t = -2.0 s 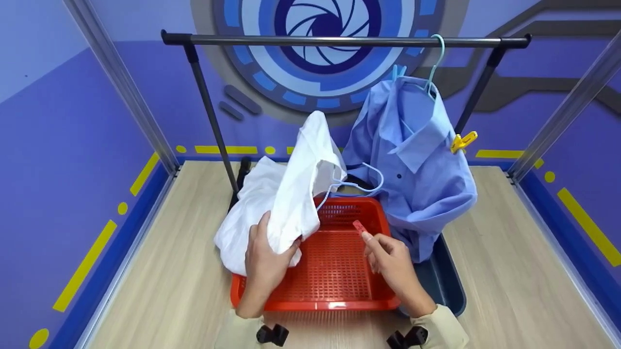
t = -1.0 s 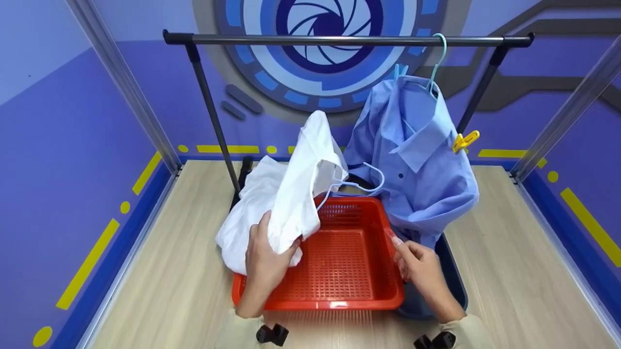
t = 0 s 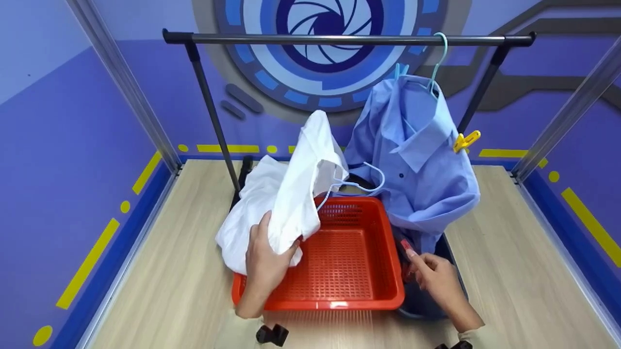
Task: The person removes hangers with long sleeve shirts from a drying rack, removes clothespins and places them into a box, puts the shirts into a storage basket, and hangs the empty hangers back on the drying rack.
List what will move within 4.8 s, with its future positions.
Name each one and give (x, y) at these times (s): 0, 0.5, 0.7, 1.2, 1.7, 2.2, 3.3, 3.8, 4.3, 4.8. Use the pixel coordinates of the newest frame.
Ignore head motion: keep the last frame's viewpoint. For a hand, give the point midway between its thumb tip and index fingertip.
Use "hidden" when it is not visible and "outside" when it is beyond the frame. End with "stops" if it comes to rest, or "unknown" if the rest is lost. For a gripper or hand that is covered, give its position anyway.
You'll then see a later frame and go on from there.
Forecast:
red clothespin: (407, 247) (405, 257) (405, 264) (410, 282) (410, 289) (410, 288) hidden hidden hidden hidden
right hand: (413, 264) (409, 273) (408, 279) (407, 293) (408, 300) (410, 299) (413, 277) (412, 269) (408, 263) (404, 254)

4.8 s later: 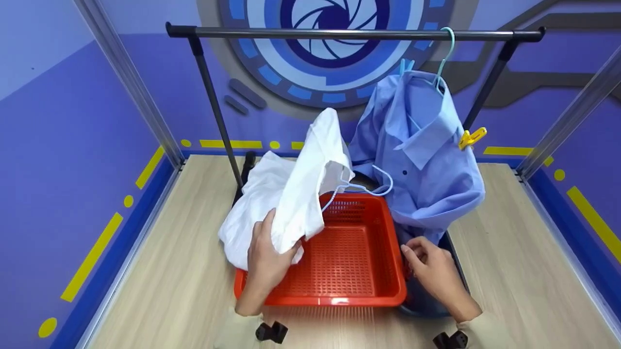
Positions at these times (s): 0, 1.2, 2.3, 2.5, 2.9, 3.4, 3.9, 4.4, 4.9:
light blue wire hanger: (347, 186) (348, 190) (351, 196) (352, 196) (352, 197) (356, 195) (362, 195) stops
left hand: (292, 229) (291, 231) (293, 234) (293, 234) (293, 235) (288, 235) (283, 238) (285, 241) (301, 243)
right hand: (406, 251) (386, 213) (375, 191) (375, 190) (373, 193) (377, 193) stops

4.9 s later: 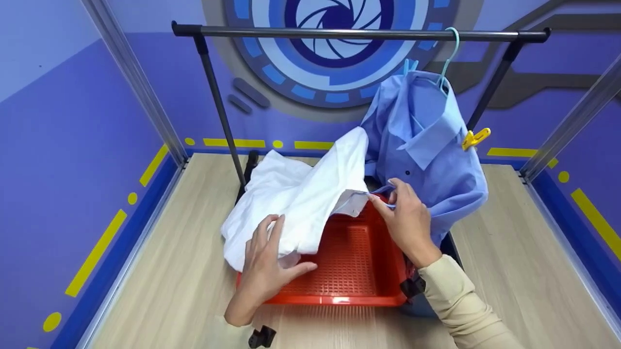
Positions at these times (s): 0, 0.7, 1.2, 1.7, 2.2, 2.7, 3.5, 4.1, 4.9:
light blue wire hanger: (368, 194) (364, 199) (364, 199) (370, 199) (374, 197) (375, 199) (336, 225) (341, 232) (333, 226)
left hand: (304, 242) (313, 227) (297, 229) (286, 232) (277, 234) (276, 238) (290, 241) (290, 230) (289, 244)
right hand: (382, 193) (376, 199) (376, 199) (379, 198) (382, 198) (384, 197) (385, 207) (377, 216) (371, 217)

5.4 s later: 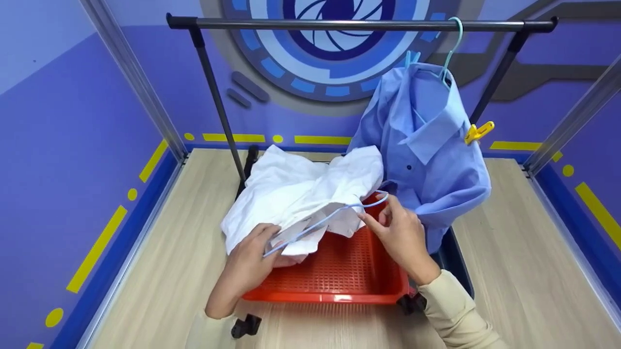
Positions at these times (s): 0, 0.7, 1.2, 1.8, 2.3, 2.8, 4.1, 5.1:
white long sleeve shirt: (297, 199) (296, 199) (296, 198) (299, 201) (299, 201) (299, 203) (305, 212) (302, 214)
light blue wire hanger: (332, 214) (327, 215) (322, 217) (321, 219) (318, 217) (310, 213) (270, 135) (263, 80)
left hand: (286, 242) (285, 243) (279, 251) (280, 257) (271, 260) (257, 262) (249, 214) (253, 162)
right hand: (372, 214) (360, 200) (359, 196) (371, 196) (377, 197) (380, 199) (375, 212) (371, 217)

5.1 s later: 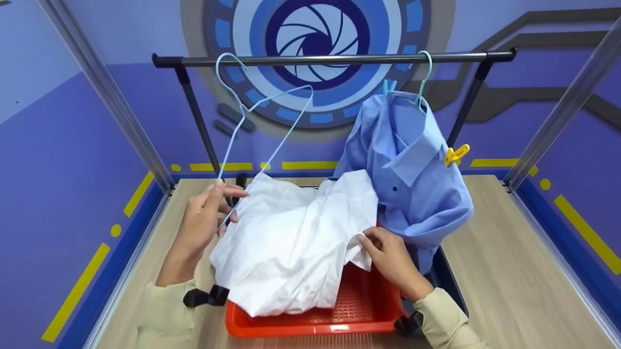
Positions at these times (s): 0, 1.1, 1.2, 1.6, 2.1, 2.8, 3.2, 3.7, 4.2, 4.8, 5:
white long sleeve shirt: (292, 242) (297, 241) (297, 242) (296, 242) (296, 242) (297, 242) (298, 242) (295, 236) (291, 231) stops
left hand: (240, 194) (236, 175) (236, 177) (234, 186) (232, 194) (252, 242) (272, 260) (296, 267) (322, 272) (321, 265) (319, 263)
right hand: (361, 241) (361, 245) (361, 245) (362, 244) (361, 241) (362, 240) (363, 239) (364, 233) (364, 228) (361, 223) (360, 222)

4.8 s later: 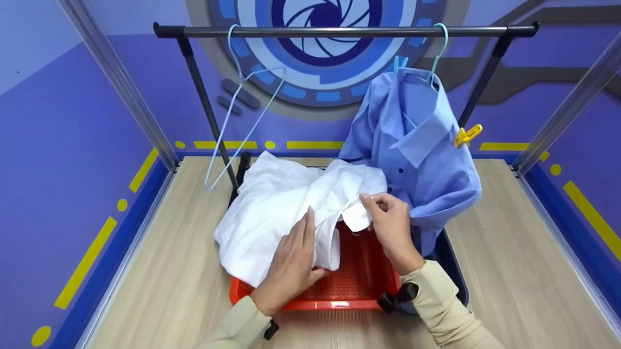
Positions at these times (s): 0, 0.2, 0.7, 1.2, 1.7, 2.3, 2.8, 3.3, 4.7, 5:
white long sleeve shirt: (293, 207) (293, 207) (292, 203) (288, 191) (290, 188) (290, 185) (286, 190) (282, 196) stops
left hand: (325, 244) (322, 242) (316, 231) (307, 222) (304, 213) (302, 213) (321, 214) (332, 210) (330, 207) (328, 206)
right hand: (365, 203) (365, 202) (369, 198) (366, 201) (365, 207) (358, 217) (345, 218) (337, 217) (339, 215) (335, 222)

